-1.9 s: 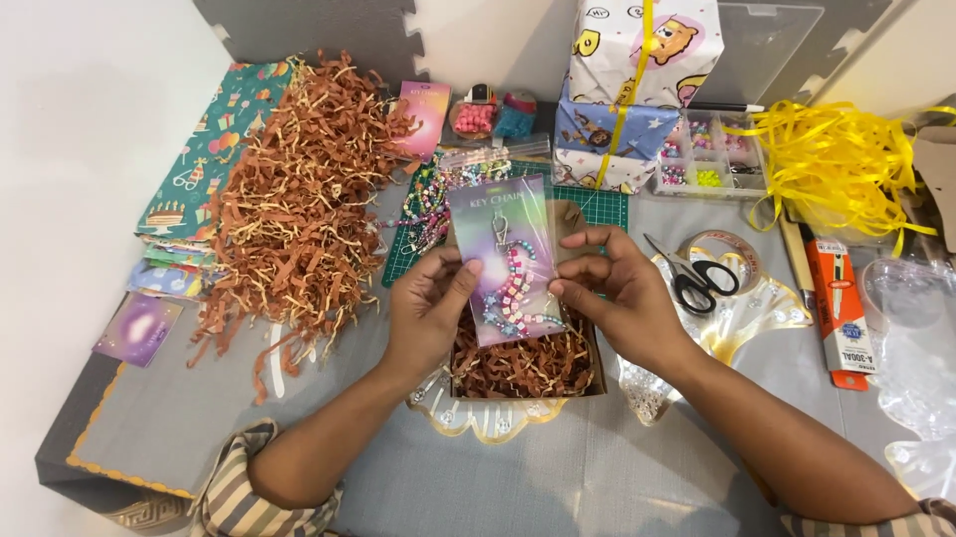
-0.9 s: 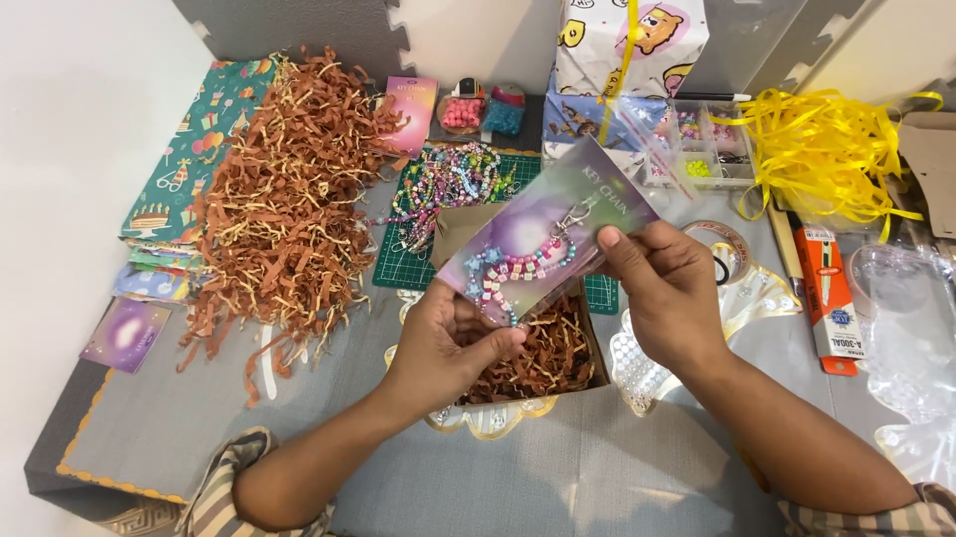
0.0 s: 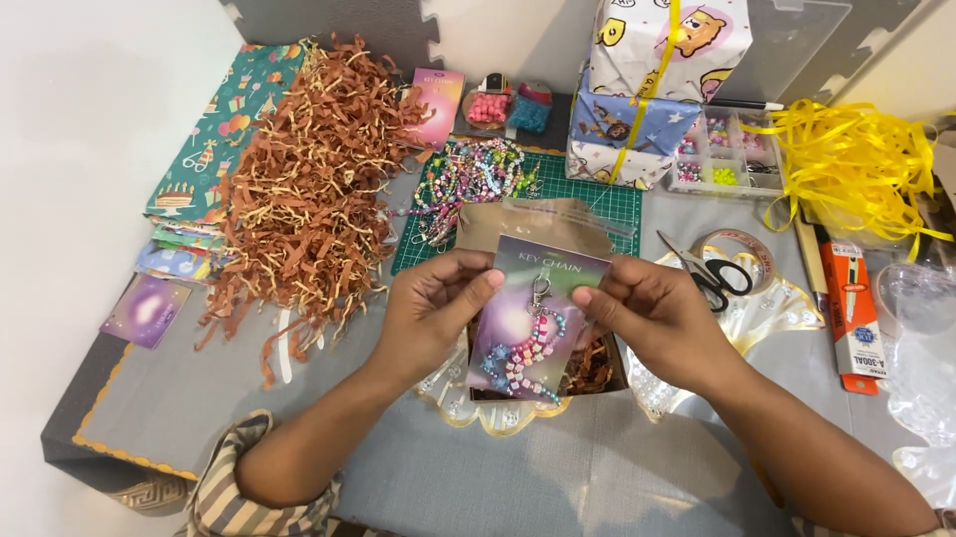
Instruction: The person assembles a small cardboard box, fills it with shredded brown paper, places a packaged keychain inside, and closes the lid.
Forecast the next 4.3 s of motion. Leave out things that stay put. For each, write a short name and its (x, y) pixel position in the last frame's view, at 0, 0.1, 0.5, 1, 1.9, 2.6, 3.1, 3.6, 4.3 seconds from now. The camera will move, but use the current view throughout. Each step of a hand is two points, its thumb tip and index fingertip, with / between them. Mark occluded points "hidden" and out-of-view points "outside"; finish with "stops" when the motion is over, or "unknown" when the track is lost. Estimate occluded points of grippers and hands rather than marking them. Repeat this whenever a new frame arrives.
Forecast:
packaged beaded keychain: (535, 310) (535, 309) (541, 316) (540, 323) (538, 341) (538, 348) (530, 350) (532, 362) (534, 369)
left hand: (492, 275)/(499, 267) (495, 276)/(500, 269) (501, 281)/(501, 269) (498, 278)/(497, 266) (501, 283)/(503, 264) (503, 286)/(508, 266) (509, 285)/(494, 257) (525, 315)/(504, 266) (528, 306)/(532, 295)
right hand: (586, 296)/(585, 306) (589, 289)/(585, 298) (591, 278)/(573, 271) (585, 290)/(574, 263) (584, 286)/(576, 258) (581, 283)/(575, 270) (577, 286)/(564, 286) (565, 304)/(551, 300) (569, 316)/(551, 301)

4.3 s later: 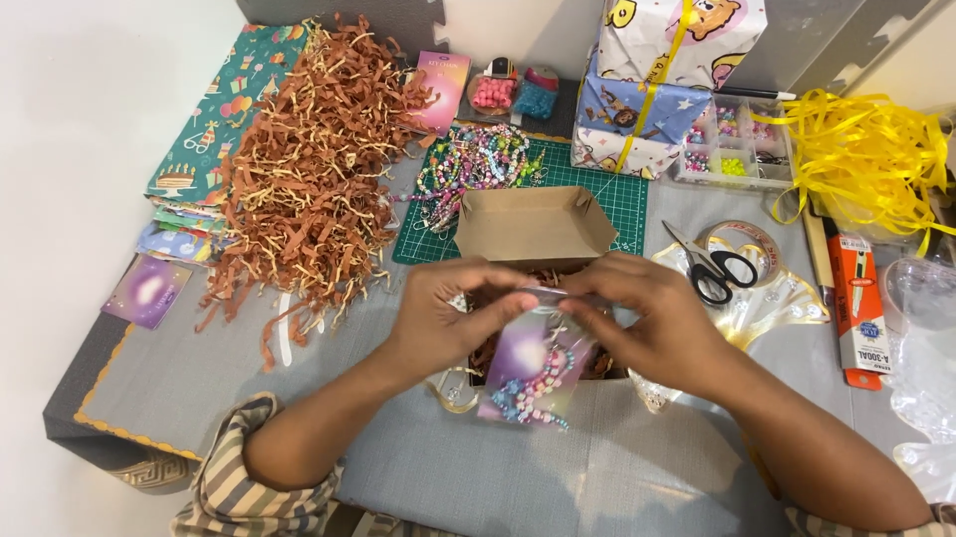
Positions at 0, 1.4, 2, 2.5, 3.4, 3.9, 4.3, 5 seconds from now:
packaged beaded keychain: (535, 358) (623, 232) (562, 294) (549, 304) (539, 307) (535, 311) (534, 310) (543, 314)
left hand: (530, 294)/(534, 283) (522, 347)/(537, 339) (482, 297)/(491, 258) (471, 303)/(479, 279) (482, 289)/(480, 281) (472, 250)/(446, 302) (485, 260)/(467, 301) (498, 290)/(487, 270)
right hand: (572, 305)/(553, 289) (720, 219)/(734, 186) (631, 297)/(621, 271) (616, 323)/(638, 274) (605, 305)/(593, 279) (608, 314)/(599, 308) (603, 319)/(595, 305) (623, 299)/(646, 267)

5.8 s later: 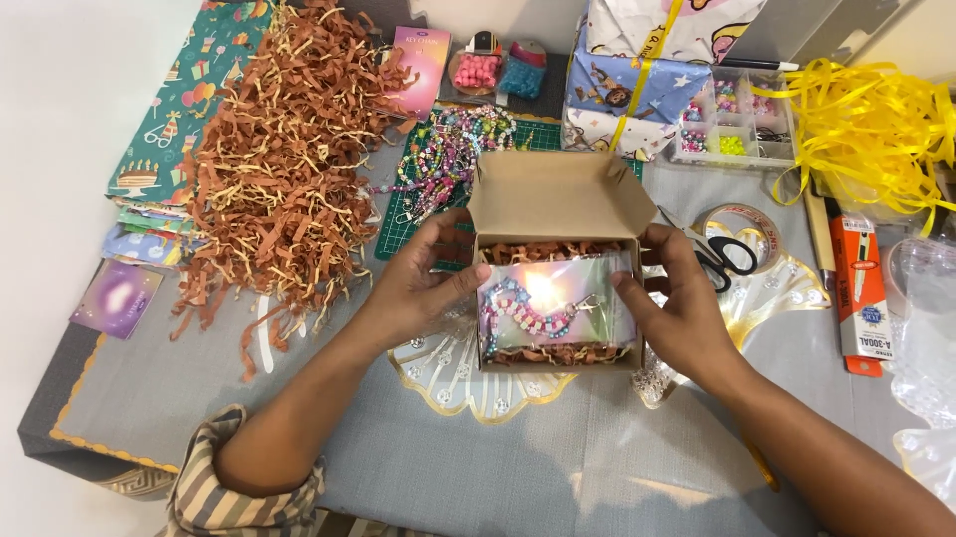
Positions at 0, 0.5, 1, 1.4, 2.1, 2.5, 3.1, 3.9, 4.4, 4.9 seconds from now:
packaged beaded keychain: (556, 303) (544, 298) (535, 312) (544, 310) (544, 310) (544, 310) hidden hidden hidden hidden
small brown cardboard box: (559, 280) (541, 273) (535, 287) (544, 276) (557, 272) (554, 283) (553, 291) (517, 254) (485, 253) (502, 249)
left hand: (484, 270)/(468, 214) (467, 245)/(476, 226) (458, 231)/(473, 227) (460, 255)/(467, 208) (458, 239)/(461, 221) (465, 248)/(472, 224) (480, 376)/(505, 241) (463, 325)/(477, 210) (459, 301)/(456, 208) (479, 300)/(463, 206)
right hand: (619, 278)/(632, 236) (611, 266)/(604, 237) (605, 282)/(618, 225) (613, 266)/(614, 226) (654, 244)/(648, 238) (619, 248)/(623, 232) (628, 250)/(629, 241) (582, 309)/(596, 239) (561, 324)/(581, 280) (565, 318)/(565, 280)

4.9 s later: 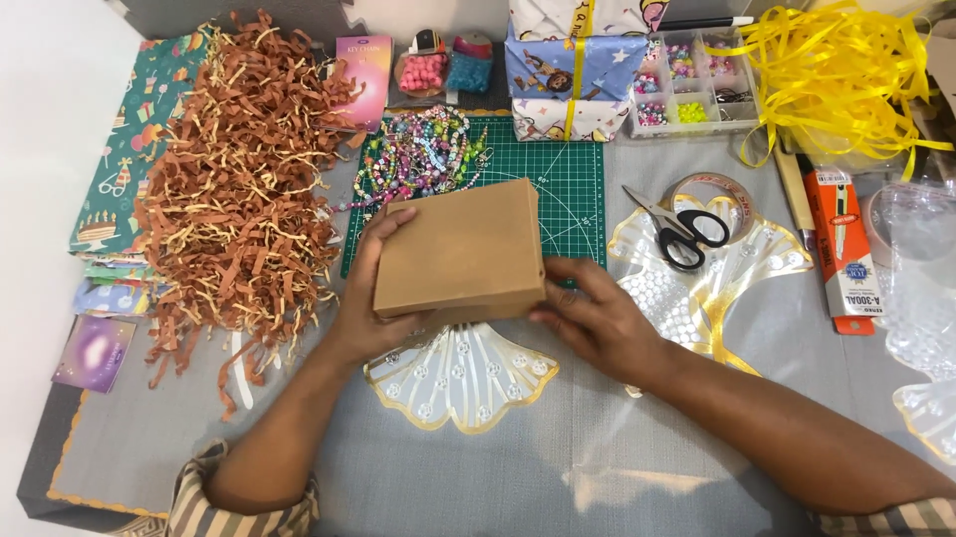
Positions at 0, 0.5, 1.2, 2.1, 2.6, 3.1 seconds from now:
small brown cardboard box: (460, 254) (483, 250) (480, 253) (474, 247) (472, 243) (529, 252)
left hand: (443, 309)/(412, 215) (433, 328)/(410, 203) (433, 341)/(397, 189) (463, 309)/(422, 209) (444, 297)/(421, 211) (471, 306)/(451, 247)
right hand: (534, 315)/(527, 278) (561, 288)/(578, 229) (556, 293)/(548, 254) (546, 293)/(532, 257) (534, 303)/(529, 247) (592, 247)/(603, 207)

